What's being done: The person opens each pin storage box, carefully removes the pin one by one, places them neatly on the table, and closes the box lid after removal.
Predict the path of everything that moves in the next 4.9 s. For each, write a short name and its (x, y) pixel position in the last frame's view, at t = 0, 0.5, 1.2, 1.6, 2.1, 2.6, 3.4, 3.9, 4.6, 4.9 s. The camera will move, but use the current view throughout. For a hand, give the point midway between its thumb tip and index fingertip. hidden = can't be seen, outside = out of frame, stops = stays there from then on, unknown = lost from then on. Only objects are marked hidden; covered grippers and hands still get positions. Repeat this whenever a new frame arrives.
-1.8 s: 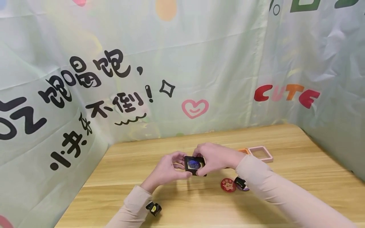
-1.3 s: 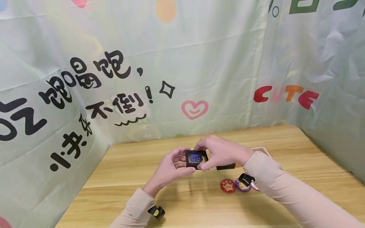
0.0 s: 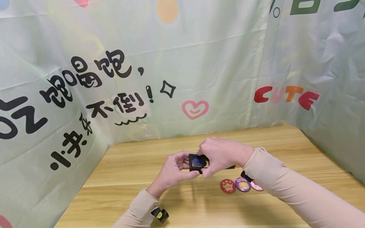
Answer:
round blue pin badge: (197, 162) (198, 163) (198, 161) (198, 161) (198, 161) (200, 160) (202, 162) (203, 163) stops
right hand: (208, 170) (209, 170) (208, 168) (205, 164) (203, 160) (204, 155) (210, 150) (207, 147) (210, 152) (207, 149)

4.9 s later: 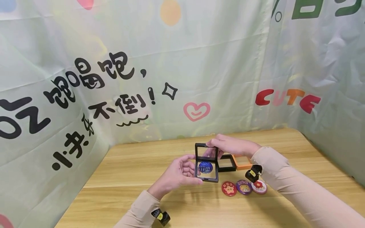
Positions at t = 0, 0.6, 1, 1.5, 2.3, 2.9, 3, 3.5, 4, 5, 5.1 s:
black hinged pin box with clear window: (206, 163) (205, 163) (204, 164) (204, 162) (191, 147) (188, 144) stops
round blue pin badge: (205, 167) (204, 168) (203, 168) (203, 167) (191, 151) (189, 149) (189, 148) (190, 149) (191, 149) (195, 149) (196, 148)
left hand: (203, 169) (202, 172) (202, 173) (201, 170) (190, 155) (188, 152) stops
right hand: (209, 151) (208, 152) (207, 153) (205, 149) (203, 150) (194, 153) (193, 153) (191, 152) (192, 153) (196, 152) (197, 151)

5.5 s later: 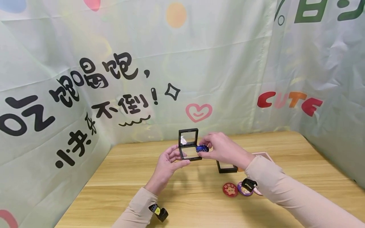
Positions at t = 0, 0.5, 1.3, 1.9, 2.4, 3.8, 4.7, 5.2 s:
black hinged pin box with clear window: (189, 145) (188, 145) (189, 144) (190, 145) (192, 147) (194, 147) (203, 154) (203, 155)
round blue pin badge: (202, 149) (208, 152) (212, 176) (216, 184) (215, 187) stops
left hand: (189, 153) (187, 153) (187, 153) (188, 154) (190, 155) (191, 155) (200, 161) (201, 161)
right hand: (203, 152) (207, 155) (214, 182) (217, 190) (217, 193) (216, 180) (213, 142) (210, 144)

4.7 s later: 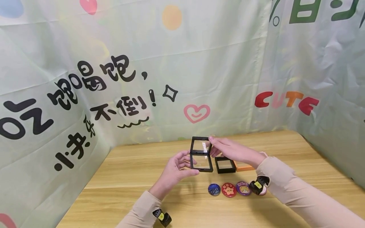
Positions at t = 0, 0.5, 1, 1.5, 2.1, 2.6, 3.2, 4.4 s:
black hinged pin box with clear window: (201, 155) (201, 155) (201, 157) (199, 158) (199, 158) (201, 159) (206, 163) (209, 165)
left hand: (198, 162) (199, 161) (199, 161) (198, 159) (198, 159) (199, 160) (205, 166) (207, 169)
right hand: (211, 143) (208, 144) (209, 146) (205, 153) (205, 156) (206, 158) (210, 163) (224, 156)

